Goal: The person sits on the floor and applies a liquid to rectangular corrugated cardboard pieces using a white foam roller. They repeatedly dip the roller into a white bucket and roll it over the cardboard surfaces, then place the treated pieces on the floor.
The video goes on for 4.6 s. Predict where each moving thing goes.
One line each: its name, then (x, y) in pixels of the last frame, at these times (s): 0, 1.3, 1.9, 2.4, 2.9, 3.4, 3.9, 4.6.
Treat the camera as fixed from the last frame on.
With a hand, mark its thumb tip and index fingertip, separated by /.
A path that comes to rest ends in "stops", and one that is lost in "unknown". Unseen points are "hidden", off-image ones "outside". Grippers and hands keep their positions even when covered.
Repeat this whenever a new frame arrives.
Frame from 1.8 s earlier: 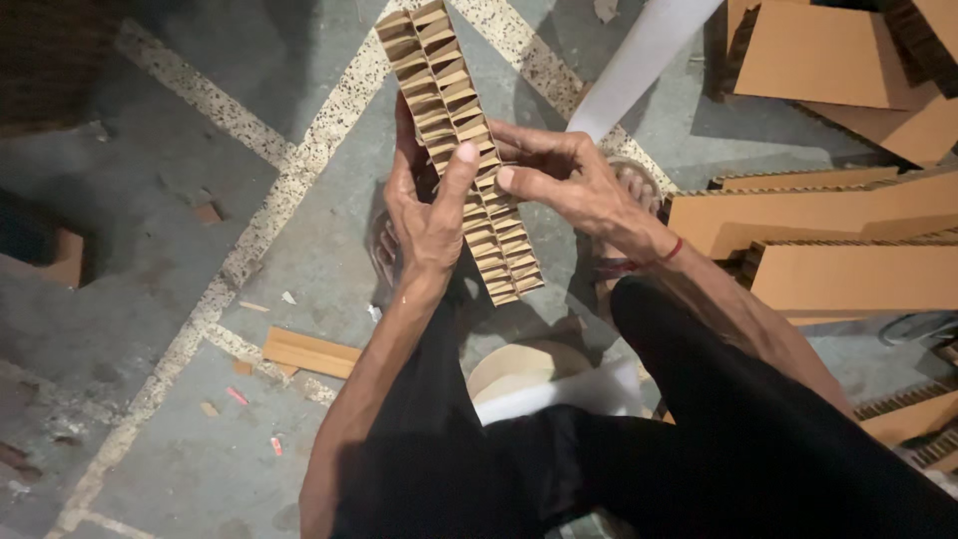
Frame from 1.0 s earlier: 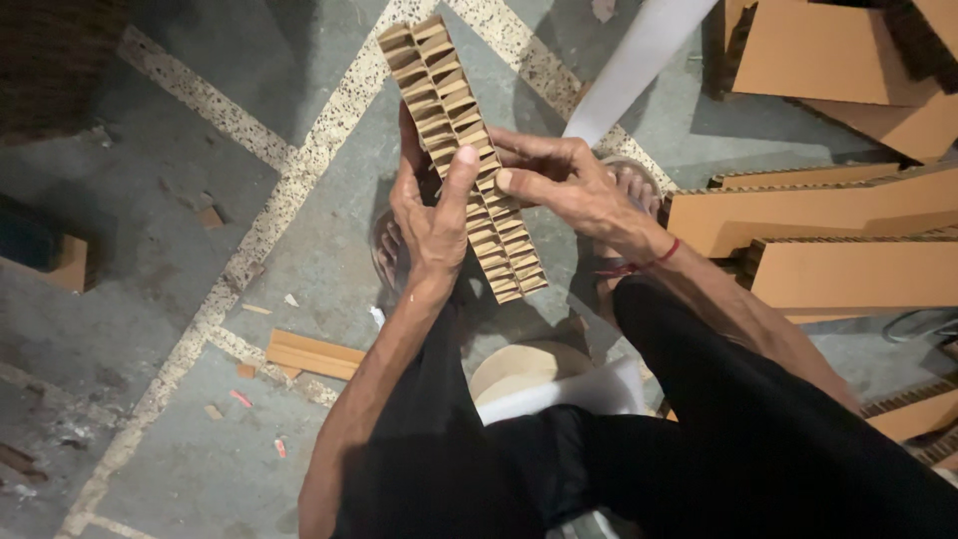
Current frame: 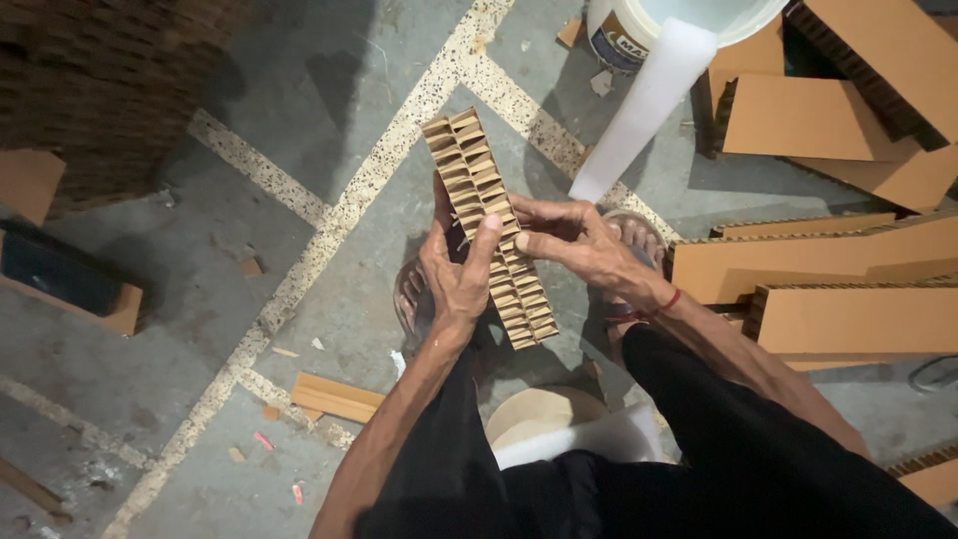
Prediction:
double-layer honeycomb cardboard block: (489, 226) (441, 195) (443, 200) (460, 197) (467, 201) (514, 210) (521, 214) (522, 209)
left hand: (493, 219)/(443, 168) (424, 180)/(429, 162) (429, 190)/(419, 163) (469, 203)/(414, 152) (474, 206)/(427, 152) (560, 253)/(526, 195) (547, 240)/(508, 187) (544, 243)/(504, 189)
right hand: (523, 241)/(509, 199) (523, 302)/(508, 248) (524, 320)/(506, 238) (515, 308)/(508, 213) (539, 311)/(517, 201) (571, 207)/(524, 194) (576, 216)/(528, 206) (568, 207)/(528, 223)

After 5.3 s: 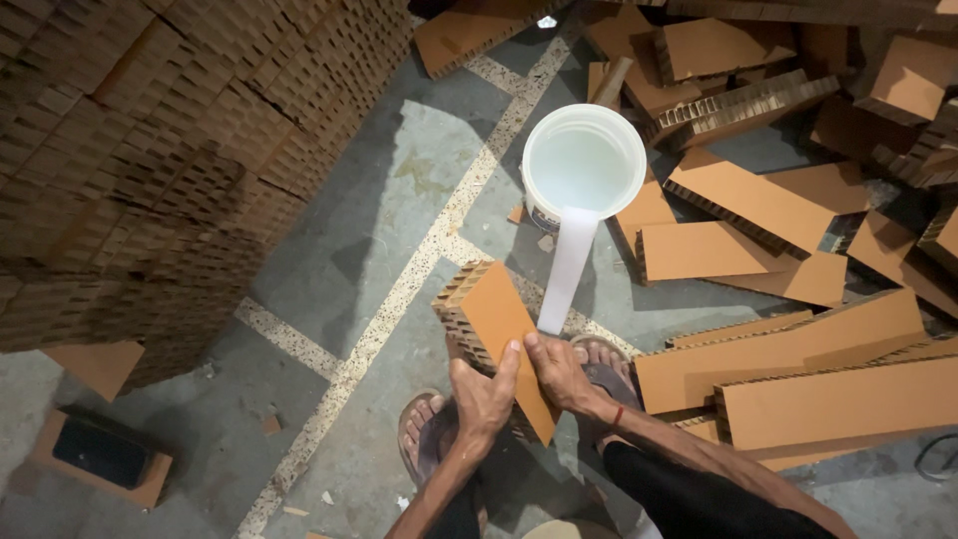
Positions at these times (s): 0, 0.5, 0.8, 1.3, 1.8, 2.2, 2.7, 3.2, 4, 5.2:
double-layer honeycomb cardboard block: (497, 341) (482, 342) (483, 344) (470, 335) (465, 337) (469, 331) (477, 333) (468, 328) (440, 300) (436, 304)
left hand: (515, 345)/(501, 336) (479, 335)/(467, 324) (476, 328)/(454, 306) (471, 325)/(437, 302) (460, 325)/(436, 309) (472, 341)/(434, 313) (487, 356)/(445, 317) (469, 332)/(432, 303) (419, 277)/(426, 278) (411, 296)/(421, 296)
right hand: (533, 336)/(523, 352) (515, 350)/(507, 342) (511, 348)/(506, 342) (528, 357)/(507, 351) (528, 355)/(509, 357) (534, 373)/(510, 348) (538, 378)/(516, 341) (535, 367)/(513, 342) (505, 301)/(498, 321) (501, 322)/(494, 326)

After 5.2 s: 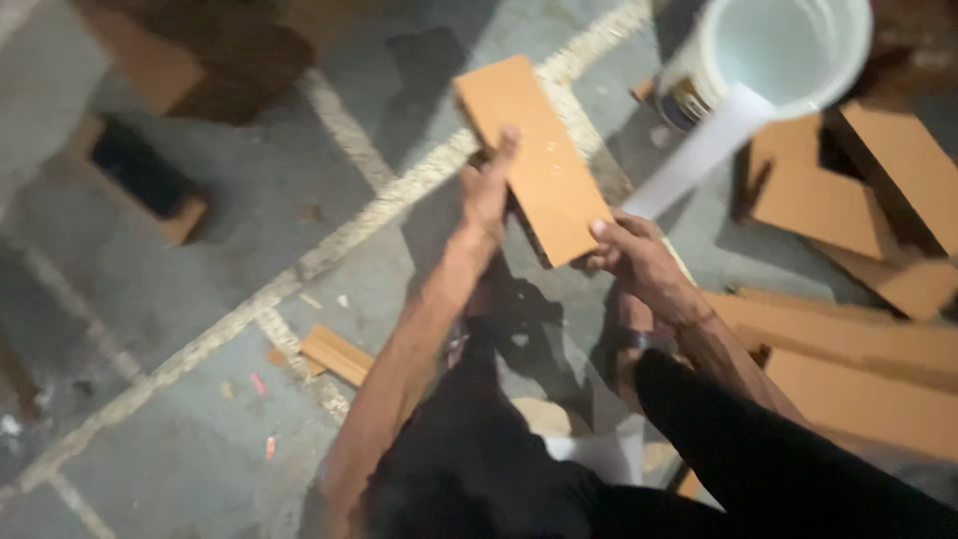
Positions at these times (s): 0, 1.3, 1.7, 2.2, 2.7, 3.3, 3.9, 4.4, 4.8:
double-layer honeycomb cardboard block: (534, 159) (114, 5) outside hidden hidden hidden hidden hidden hidden
rectangular honeycomb cardboard piece: (820, 210) (820, 210) (820, 210) (820, 210) (837, 231) (745, 199) (538, 152) (521, 163) (532, 177)
white foam strip applicator: (699, 153) (699, 153) (699, 153) (699, 153) (699, 153) (699, 153) (695, 168) (700, 179) (710, 230)
left hand: (513, 135)/(518, 140) (80, 17)/outside (110, 2)/outside (414, 187)/(409, 170) (510, 205)/(518, 162) (792, 360)/(795, 253) (567, 155)/(592, 137) (534, 149)/(555, 153) (532, 154)/(594, 158)
right hand: (598, 220)/(582, 219) (589, 271)/(583, 244) (590, 284)/(583, 256) (742, 296)/(765, 262) (866, 257)/(885, 189) (854, 320)/(947, 187) (723, 253)/(720, 188) (731, 219)/(734, 183) (813, 208)/(848, 165)

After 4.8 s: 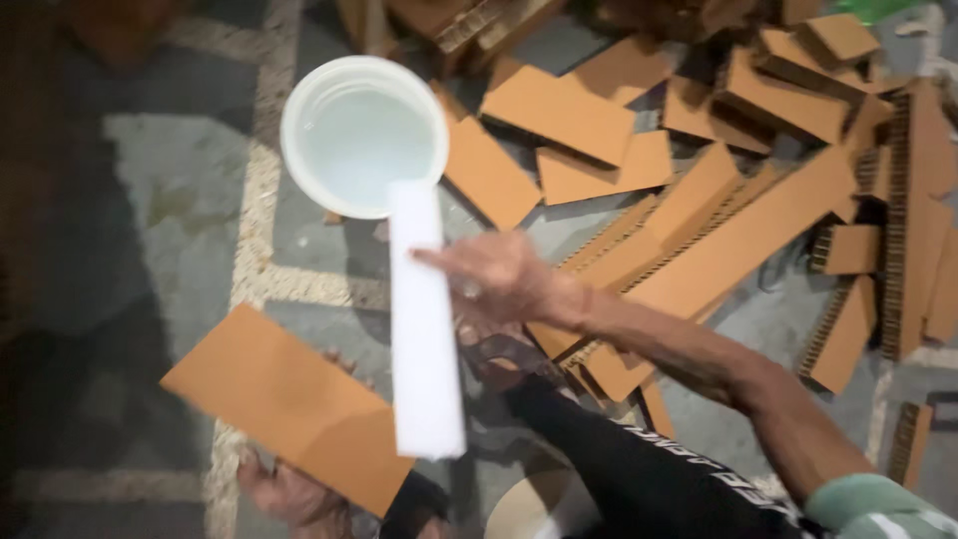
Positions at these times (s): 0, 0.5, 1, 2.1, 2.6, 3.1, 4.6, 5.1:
rectangular honeycomb cardboard piece: (287, 407) (363, 398) (369, 404) (382, 394) (403, 401) (397, 400) (328, 315) (334, 337)
white foam strip applicator: (424, 319) (414, 84) (378, 73) (486, 290) (510, 337) (502, 262) (498, 229) (526, 238)
left hand: (236, 451)/(297, 370) (281, 414)/(344, 358) (277, 422)/(359, 358) (309, 418)/(372, 370) (329, 415)/(385, 376) (333, 416)/(392, 378) (226, 321)/(319, 271) (248, 354)/(316, 297)
right hand: (439, 275)/(414, 246) (364, 145)/(361, 100) (424, 15)/(416, 50) (373, 353)/(360, 314) (390, 397)/(362, 377) (387, 325)/(376, 294) (354, 319)/(324, 293) (407, 311)/(374, 289)

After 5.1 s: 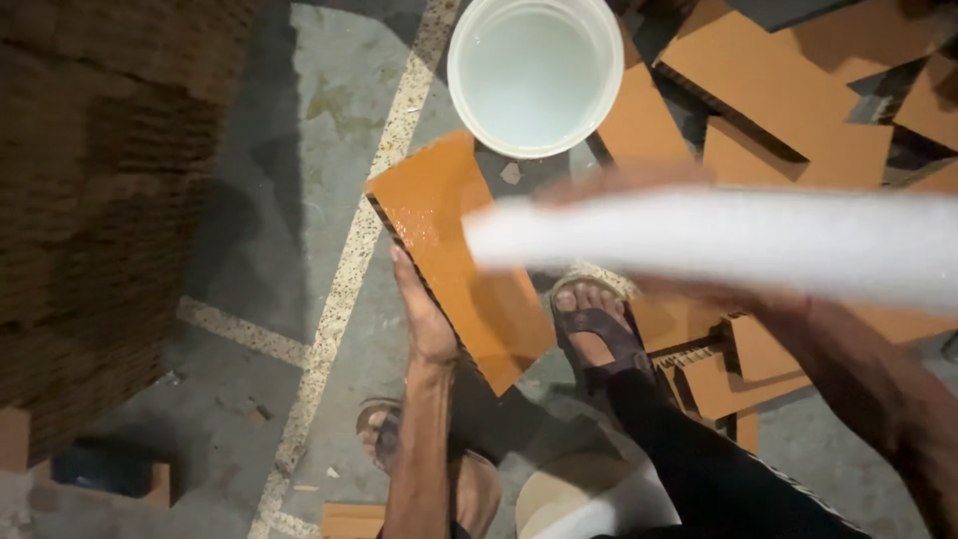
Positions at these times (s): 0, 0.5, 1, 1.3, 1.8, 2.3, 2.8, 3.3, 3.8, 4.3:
rectangular honeycomb cardboard piece: (460, 262) (444, 260) (434, 267) (435, 268) (444, 268) (466, 275) (454, 273) (434, 276) (442, 285) (424, 269)
white foam strip applicator: (716, 240) (657, 383) (607, 34) (638, 1) (621, 69) (680, 161) (656, 218) (706, 184) (687, 131) (661, 281)
left hand: (393, 252)/(462, 220) (374, 255)/(425, 217) (363, 262)/(413, 220) (366, 261)/(412, 221) (376, 263)/(432, 223) (403, 269)/(467, 241) (388, 264)/(447, 232) (358, 267)/(414, 224) (360, 266)/(426, 224) (351, 265)/(403, 224)
right hand: (570, 274)/(546, 240) (591, 406)/(554, 348) (570, 101)/(578, 66) (620, 47)/(641, 8) (588, 126)/(586, 98) (522, 244)/(515, 188) (507, 208)/(480, 181) (584, 222)/(572, 170) (563, 242)/(544, 204) (521, 273)/(493, 226)

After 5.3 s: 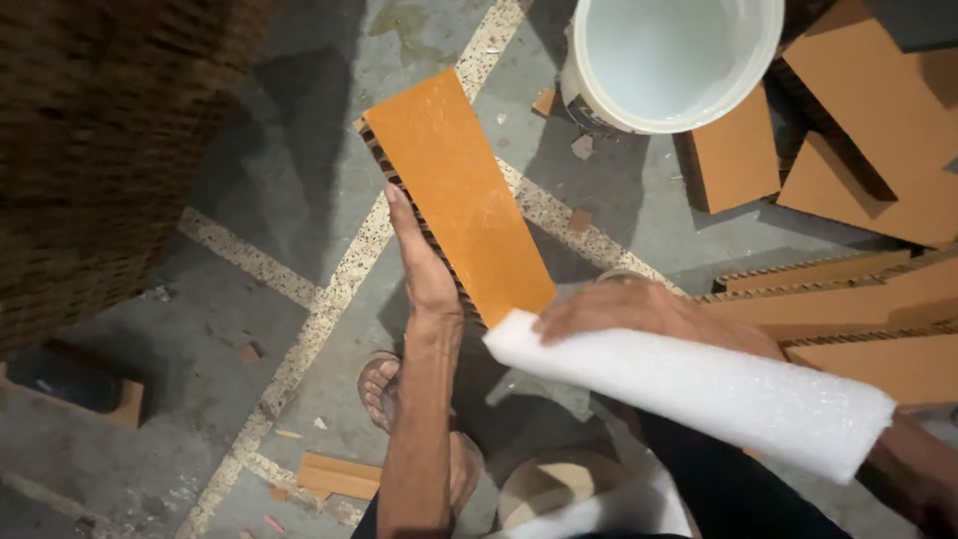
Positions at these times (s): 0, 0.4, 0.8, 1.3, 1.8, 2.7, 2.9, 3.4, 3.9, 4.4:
rectangular honeycomb cardboard piece: (457, 199) (476, 216) (452, 212) (417, 207) (393, 197) (404, 183) (398, 203) (416, 195) (434, 241) (434, 241)
white foam strip applicator: (689, 386) (726, 239) (716, 364) (731, 293) (730, 327) (735, 315) outside (929, 192) outside (931, 201)
left hand: (390, 194)/(453, 163) (395, 196)/(455, 162) (375, 202)/(434, 163) (342, 216)/(390, 167) (324, 242)/(351, 178) (332, 219)/(364, 173) (347, 215)/(357, 211) (527, 246)/(444, 239) (671, 238)/(592, 189) (720, 178)/(700, 188)
right hand: (596, 370)/(554, 331) (607, 232)/(570, 169) (612, 374)/(581, 323) (599, 302)/(563, 245) (600, 312)/(606, 274) (636, 343)/(645, 320) (819, 265)/(809, 270) (879, 182)/(867, 161) (898, 193)/(900, 168) (880, 192)/(863, 172)

